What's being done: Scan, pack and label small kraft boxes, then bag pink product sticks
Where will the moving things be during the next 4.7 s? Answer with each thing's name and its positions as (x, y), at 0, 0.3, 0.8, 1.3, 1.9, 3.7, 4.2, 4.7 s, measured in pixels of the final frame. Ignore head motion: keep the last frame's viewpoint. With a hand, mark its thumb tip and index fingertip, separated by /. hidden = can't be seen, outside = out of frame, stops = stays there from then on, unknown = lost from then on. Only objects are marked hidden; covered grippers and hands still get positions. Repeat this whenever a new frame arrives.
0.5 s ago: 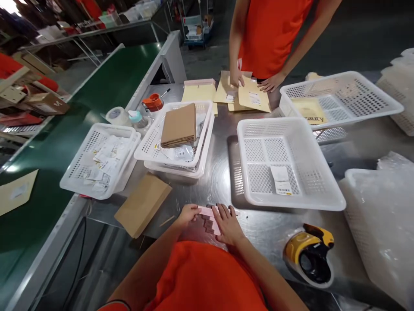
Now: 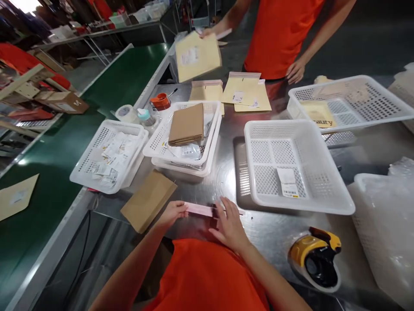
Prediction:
bunch of pink product sticks: (217, 224) (227, 226) (227, 226) (226, 225) (225, 225) (223, 224) (222, 222) (223, 221)
pink product stick: (202, 210) (209, 209) (223, 214) (223, 206) (225, 209) hidden hidden hidden
left hand: (192, 207)/(190, 208) (198, 211)/(198, 211) (218, 222)/(220, 224) unknown
right hand: (211, 226)/(213, 203) (221, 223)/(232, 200) (223, 219)/(223, 210) (231, 206)/(229, 203) (227, 213)/(224, 207) (225, 244)/(221, 211) (221, 238)/(221, 212) (222, 237)/(221, 212)

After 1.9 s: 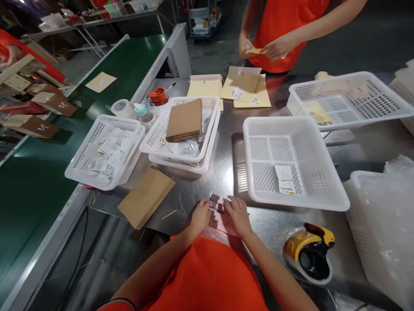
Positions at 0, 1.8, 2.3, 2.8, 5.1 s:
bunch of pink product sticks: (222, 220) (220, 220) (220, 217) (220, 216) (229, 213)
left hand: (210, 212)/(213, 203) (215, 218)/(214, 214) (208, 215)/(212, 214) (210, 216)/(212, 212) (183, 203)/(186, 202)
right hand: (224, 209)/(222, 203) (222, 239)/(218, 207) (218, 233)/(218, 208) (219, 232)/(218, 208) (223, 228)/(225, 201)

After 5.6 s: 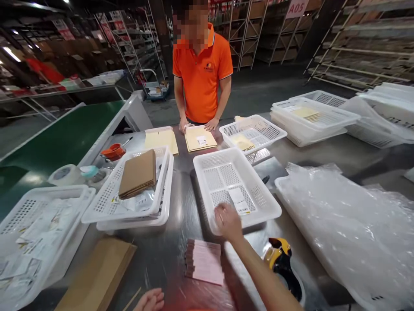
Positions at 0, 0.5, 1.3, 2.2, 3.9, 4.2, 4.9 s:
bunch of pink product sticks: (204, 261) (204, 261) (204, 261) (204, 261) (218, 267) (217, 259) (217, 259)
white shipping label: (239, 200) (227, 204) (163, 282) (173, 261) (187, 222) stops
clear bubble wrap bag: hidden hidden hidden hidden hidden outside (169, 282)
right hand: (215, 220)/(212, 218) (242, 210)/(233, 208) (177, 297)/(184, 255) outside/(182, 302) (234, 263)/(234, 254) (397, 253)/(395, 250) (189, 256)/(191, 257)

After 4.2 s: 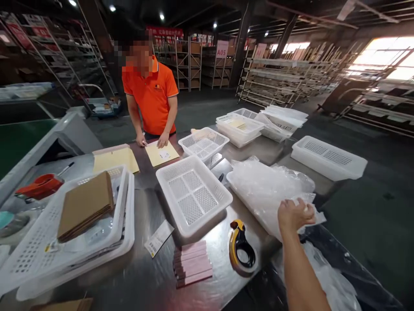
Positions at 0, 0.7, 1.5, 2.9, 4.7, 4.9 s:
clear bubble wrap bag: (303, 212) outside outside outside (122, 300) (124, 294)
pink product stick: hidden hidden hidden (147, 307) (125, 294) (121, 291)
right hand: (283, 199)/(283, 198) (159, 263)/(163, 265) (145, 283)/(148, 285) (171, 303)/(172, 306) unknown

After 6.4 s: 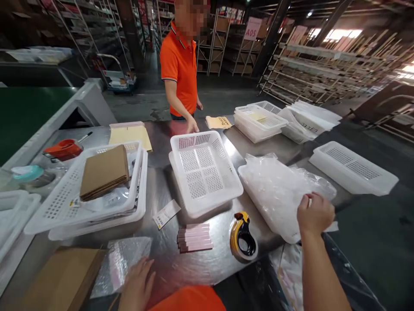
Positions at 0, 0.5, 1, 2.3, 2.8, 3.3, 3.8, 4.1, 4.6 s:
bunch of pink product sticks: (195, 238) (195, 238) (195, 238) (195, 238) (195, 238) (195, 238) (195, 238) (187, 234) (192, 233)
clear bubble wrap bag: (123, 264) (113, 266) stops
clear bubble wrap bag: (310, 197) (307, 192) (185, 250) (126, 259) (158, 257) (159, 247) (151, 245) (124, 264) (135, 252)
pink product stick: hidden hidden hidden (190, 245) (193, 255) (168, 246) (149, 241) (130, 261) (127, 251)
left hand: (149, 273)/(152, 263) (149, 283)/(150, 279) (156, 251)/(169, 237) (110, 266)/(108, 269) (159, 258)/(161, 263) (170, 258)/(174, 260) (159, 254)/(164, 256) (104, 256)/(104, 258) (145, 265)/(150, 255)
right hand: (297, 196)/(296, 196) (322, 180)/(317, 179) unknown

